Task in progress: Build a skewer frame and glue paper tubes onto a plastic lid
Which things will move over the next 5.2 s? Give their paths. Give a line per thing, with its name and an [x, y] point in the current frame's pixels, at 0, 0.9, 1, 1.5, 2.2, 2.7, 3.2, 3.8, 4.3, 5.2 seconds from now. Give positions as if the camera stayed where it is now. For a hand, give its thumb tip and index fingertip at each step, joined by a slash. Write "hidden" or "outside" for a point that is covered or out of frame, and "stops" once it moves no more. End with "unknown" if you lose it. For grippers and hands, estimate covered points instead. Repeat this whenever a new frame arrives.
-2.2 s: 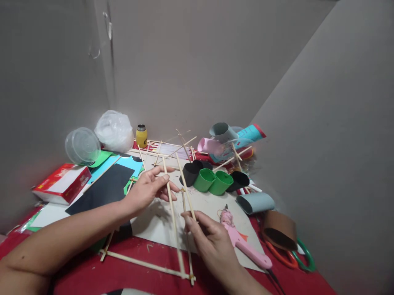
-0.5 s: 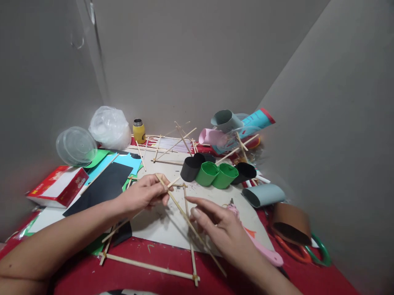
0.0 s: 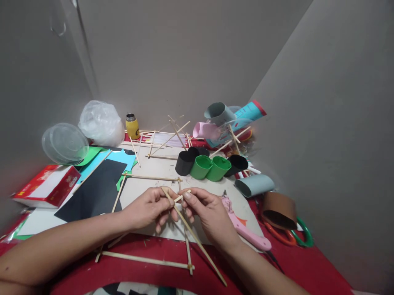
wooden skewer: [191, 231] [195, 226] [194, 226] [192, 235] [191, 231] [189, 233] [183, 227] [185, 218] [185, 215] [185, 214]
pink hot glue gun: [239, 226] [239, 226] [239, 226] [239, 226] [234, 223] [253, 218] [232, 215] [209, 211] [210, 215] [206, 212]
left hand: [181, 198]/[180, 205] [181, 201]/[182, 206] [182, 203]/[176, 218] [177, 193]/[171, 216] [175, 190]/[177, 201] [174, 193]/[177, 204] [174, 194]/[175, 208] [175, 189]/[169, 195] [177, 191]/[169, 195] [178, 194]/[172, 204]
right hand: [183, 193]/[179, 198] [178, 200]/[177, 217] [178, 201]/[176, 218] [179, 208]/[176, 218] [247, 235]/[234, 215] [261, 233]/[251, 215] unknown

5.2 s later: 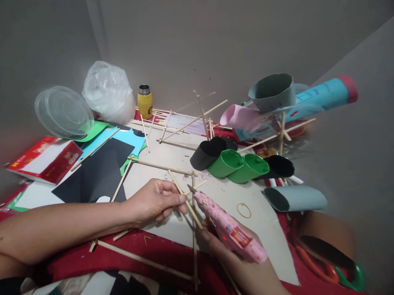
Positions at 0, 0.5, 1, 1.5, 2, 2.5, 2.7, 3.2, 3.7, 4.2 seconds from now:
pink hot glue gun: [228, 225] [251, 223] [244, 235] [235, 236] [229, 234] stops
left hand: [193, 197]/[183, 207] [189, 197]/[180, 205] [188, 201]/[178, 207] [191, 199]/[180, 205] [191, 201]/[181, 207] [190, 201]/[184, 201] [191, 201]/[185, 199] [191, 201]/[183, 197] [192, 202]/[184, 198] [189, 201]/[183, 194]
right hand: [201, 227]/[194, 205] [222, 223]/[214, 198] [220, 240]/[204, 214] [218, 238]/[204, 228] [213, 238]/[199, 227] [211, 238]/[201, 233] [212, 238]/[201, 233] [214, 237]/[196, 219] [212, 239]/[197, 225] [213, 239]/[202, 234]

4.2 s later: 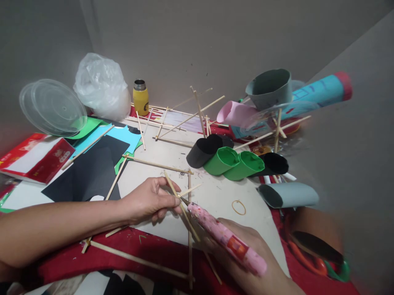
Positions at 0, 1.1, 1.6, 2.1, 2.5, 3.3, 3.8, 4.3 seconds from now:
wooden skewer: [154, 210] [154, 211] [152, 212] [153, 213] [153, 211] [151, 208] [153, 213] [155, 218]
wooden skewer: [191, 226] [192, 227] [191, 229] [192, 229] [191, 226] [189, 216] [189, 218] [197, 217]
pink hot glue gun: [223, 236] [223, 235] [221, 234] [222, 235] [225, 237] [234, 220] [234, 224] [234, 224]
left hand: [184, 200]/[178, 193] [183, 202]/[178, 192] [183, 201]/[179, 192] [185, 202]/[180, 194] [185, 201]/[179, 192] [181, 195]/[176, 187] [183, 198]/[177, 190] [182, 207]/[182, 204]
right hand: [208, 238]/[196, 233] [206, 235]/[192, 221] [206, 235]/[202, 238] [207, 236]/[196, 229] [207, 239]/[192, 220] [228, 229]/[234, 226] [197, 229]/[196, 212] [198, 224]/[190, 223]

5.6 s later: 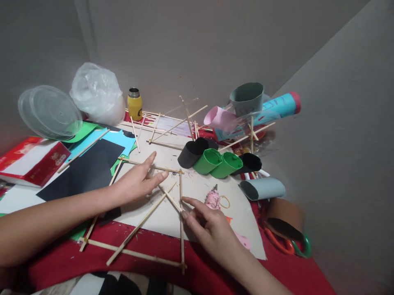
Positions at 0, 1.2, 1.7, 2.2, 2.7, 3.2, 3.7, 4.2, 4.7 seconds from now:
wooden skewer: [183, 216] [187, 226] stops
left hand: [168, 175]/[156, 153] [159, 151]/[155, 147] outside/[64, 256] outside unknown

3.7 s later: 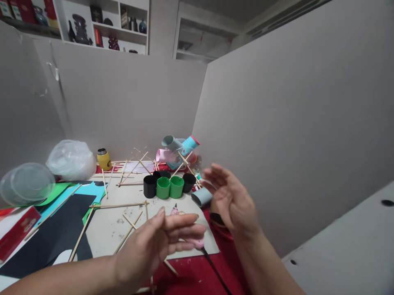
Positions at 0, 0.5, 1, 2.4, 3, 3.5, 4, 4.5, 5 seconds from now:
left hand: [164, 208]/[197, 216] [162, 211]/[199, 236] [168, 214]/[206, 234] [191, 294]/[203, 257] [179, 266]/[199, 252] unknown
right hand: [230, 175]/[217, 167] [200, 233]/[195, 230] [202, 217]/[198, 220] [208, 236]/[198, 237] [204, 259]/[195, 259] [210, 248]/[212, 263] unknown

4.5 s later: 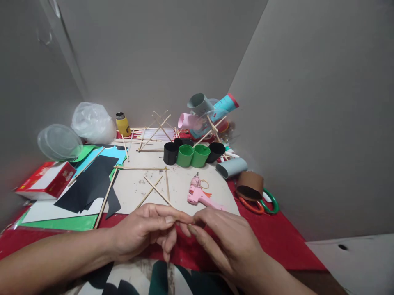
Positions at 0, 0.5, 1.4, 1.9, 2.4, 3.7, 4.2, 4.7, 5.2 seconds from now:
wooden skewer: [144, 199] [144, 199] [144, 199] [138, 204] [135, 203] [126, 207] [125, 208] [123, 211] [120, 203]
wooden skewer: [166, 201] [166, 201] [166, 201] [169, 203] [172, 205] [163, 203] [161, 206] [157, 206] [154, 201]
left hand: [177, 221]/[193, 222] [187, 240]/[196, 216] [158, 197]/[139, 208] [149, 193]/[146, 197] [150, 191]/[148, 194] [142, 180]/[143, 192] [142, 180]/[140, 200] [142, 182]/[139, 201] [136, 174]/[134, 192]
right hand: [195, 225]/[194, 235] [190, 212]/[194, 226] [184, 234]/[185, 246] [162, 196]/[166, 199] [166, 195]/[169, 201] [157, 201]/[160, 207] [155, 202]/[159, 212] [153, 203]/[163, 217] [155, 203]/[164, 214]

